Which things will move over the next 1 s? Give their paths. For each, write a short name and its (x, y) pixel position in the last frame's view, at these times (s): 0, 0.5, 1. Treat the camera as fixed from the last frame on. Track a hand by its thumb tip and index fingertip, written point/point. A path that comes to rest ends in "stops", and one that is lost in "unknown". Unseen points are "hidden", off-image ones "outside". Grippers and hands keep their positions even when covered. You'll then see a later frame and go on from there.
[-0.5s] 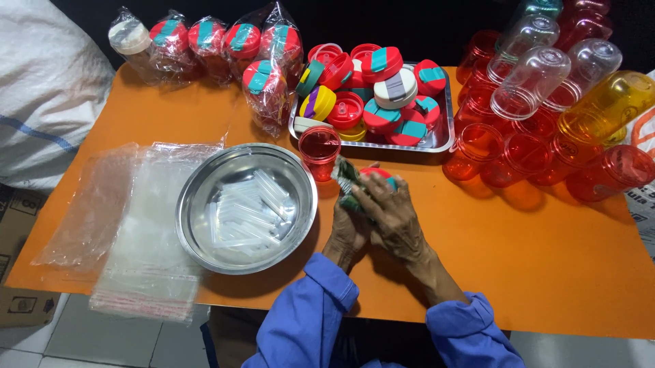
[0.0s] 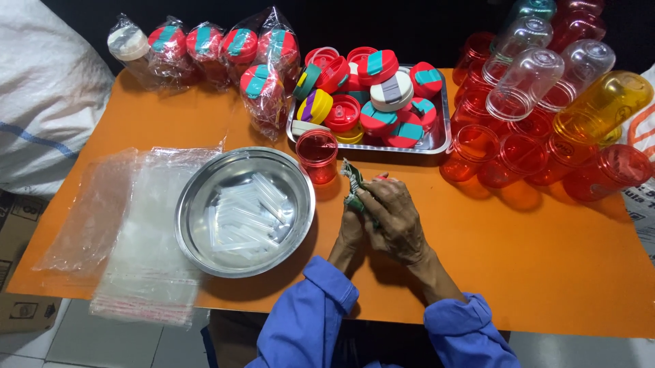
left hand: (348, 180)/(383, 185) (353, 188)/(371, 179) (355, 191)/(372, 183)

